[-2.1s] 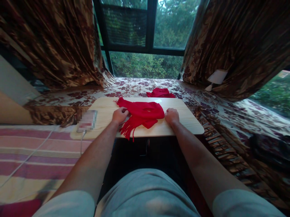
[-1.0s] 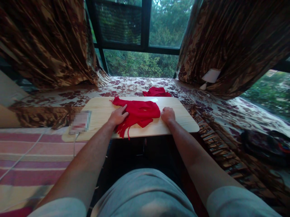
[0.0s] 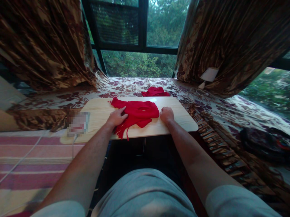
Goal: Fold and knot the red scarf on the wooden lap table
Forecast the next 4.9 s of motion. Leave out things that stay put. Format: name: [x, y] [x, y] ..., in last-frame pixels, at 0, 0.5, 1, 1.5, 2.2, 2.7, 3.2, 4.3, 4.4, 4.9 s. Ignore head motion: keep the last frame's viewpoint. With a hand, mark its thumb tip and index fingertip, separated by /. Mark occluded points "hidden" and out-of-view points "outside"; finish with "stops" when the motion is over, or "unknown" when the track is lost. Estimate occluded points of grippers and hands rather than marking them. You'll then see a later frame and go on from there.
red fringed scarf: [136, 113] [136, 113] [136, 114] [137, 113] [136, 113] [132, 114] [134, 118] stops
left hand: [127, 114]/[125, 107] [127, 114]/[125, 107] [126, 114]/[126, 107] [127, 104]/[125, 99] [123, 103]/[124, 98] [104, 104]/[113, 100] [128, 116]/[124, 119] [123, 125]/[117, 126] [121, 123]/[114, 124] [125, 123]/[123, 122]
right hand: [163, 111]/[162, 111] [163, 111]/[162, 111] [163, 111]/[162, 111] [163, 111]/[162, 111] [148, 113]/[145, 111] [147, 112]/[149, 111] unknown

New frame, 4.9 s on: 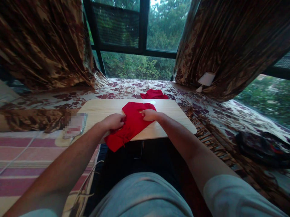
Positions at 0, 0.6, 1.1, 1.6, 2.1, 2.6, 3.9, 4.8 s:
red fringed scarf: [133, 122] [137, 119] [133, 117] [131, 117] [131, 117] [129, 120] [131, 119] [142, 114]
left hand: [124, 125]/[122, 124] [136, 125]/[134, 121] [127, 118]/[128, 116] [122, 116]/[124, 116] [121, 125]/[121, 123] [100, 130]/[103, 128] [135, 112]/[136, 113] [131, 116]/[132, 116]
right hand: [145, 119]/[144, 119] [146, 117]/[144, 117] [144, 115]/[143, 115] [142, 110]/[142, 111] [136, 123]/[133, 117] [135, 123]/[132, 118] [136, 113]/[130, 104] [154, 105]/[153, 106]

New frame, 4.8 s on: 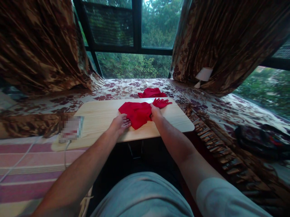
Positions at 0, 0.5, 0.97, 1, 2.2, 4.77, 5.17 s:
red fringed scarf: [139, 113] [141, 112] [143, 110] [143, 110] [149, 107] [148, 119] [148, 119]
left hand: [127, 116]/[129, 116] [135, 113]/[134, 111] [133, 112]/[135, 107] [133, 112]/[135, 107] [132, 109]/[125, 105] [156, 104]/[154, 104] [137, 105]/[135, 106]
right hand: [151, 103]/[149, 104] [150, 103]/[149, 104] [153, 94]/[152, 95] [152, 94]/[152, 95] [178, 73]/[174, 78] [149, 112]/[148, 111] [153, 114]/[152, 114]

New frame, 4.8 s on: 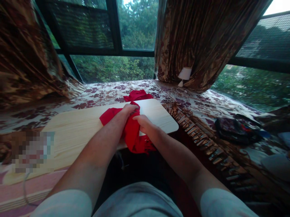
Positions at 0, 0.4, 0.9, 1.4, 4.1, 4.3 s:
red fringed scarf: [132, 125] [131, 124] [133, 122] [128, 122] [120, 117] [120, 120]
left hand: [139, 108]/[137, 107] [118, 111]/[116, 113] [110, 129]/[107, 132] [111, 126]/[111, 126] unknown
right hand: [132, 117]/[131, 116] [137, 119]/[135, 118] [140, 117]/[139, 116] [131, 123]/[133, 121] [121, 117]/[123, 118] [125, 117]/[126, 118]

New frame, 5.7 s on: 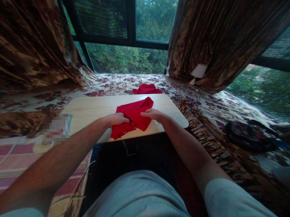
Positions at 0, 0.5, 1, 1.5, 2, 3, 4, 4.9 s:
red fringed scarf: [134, 116] [133, 116] [130, 119] [128, 117] [125, 115] [124, 114] [123, 112] [127, 111]
left hand: [130, 123]/[129, 121] [131, 127]/[130, 125] [125, 110]/[119, 115] [126, 106]/[123, 108] [123, 101]/[120, 104] [121, 98]/[120, 99] [91, 124]/[92, 122] [115, 104]/[116, 105]
right hand: [140, 115]/[147, 118] [145, 112]/[147, 111] [136, 113]/[136, 111] [133, 111]/[131, 110] [127, 112]/[131, 111] [126, 111]/[125, 110] [128, 110]/[128, 110] [131, 108]/[131, 112]

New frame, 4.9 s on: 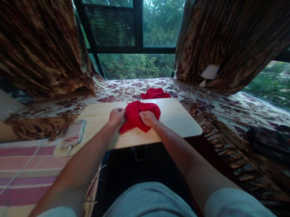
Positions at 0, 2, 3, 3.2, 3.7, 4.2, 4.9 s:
red fringed scarf: [136, 116] [136, 119] [137, 120] [137, 120] [141, 119] [141, 121] [143, 123]
left hand: [124, 110]/[125, 111] [123, 106]/[119, 101] [134, 121]/[136, 117] [127, 119]/[134, 116] unknown
right hand: [140, 114]/[140, 118] [137, 119]/[138, 123] [138, 118]/[136, 116] [138, 116]/[137, 116] [128, 134]/[124, 133] [134, 145]/[133, 144] [130, 158]/[134, 149]

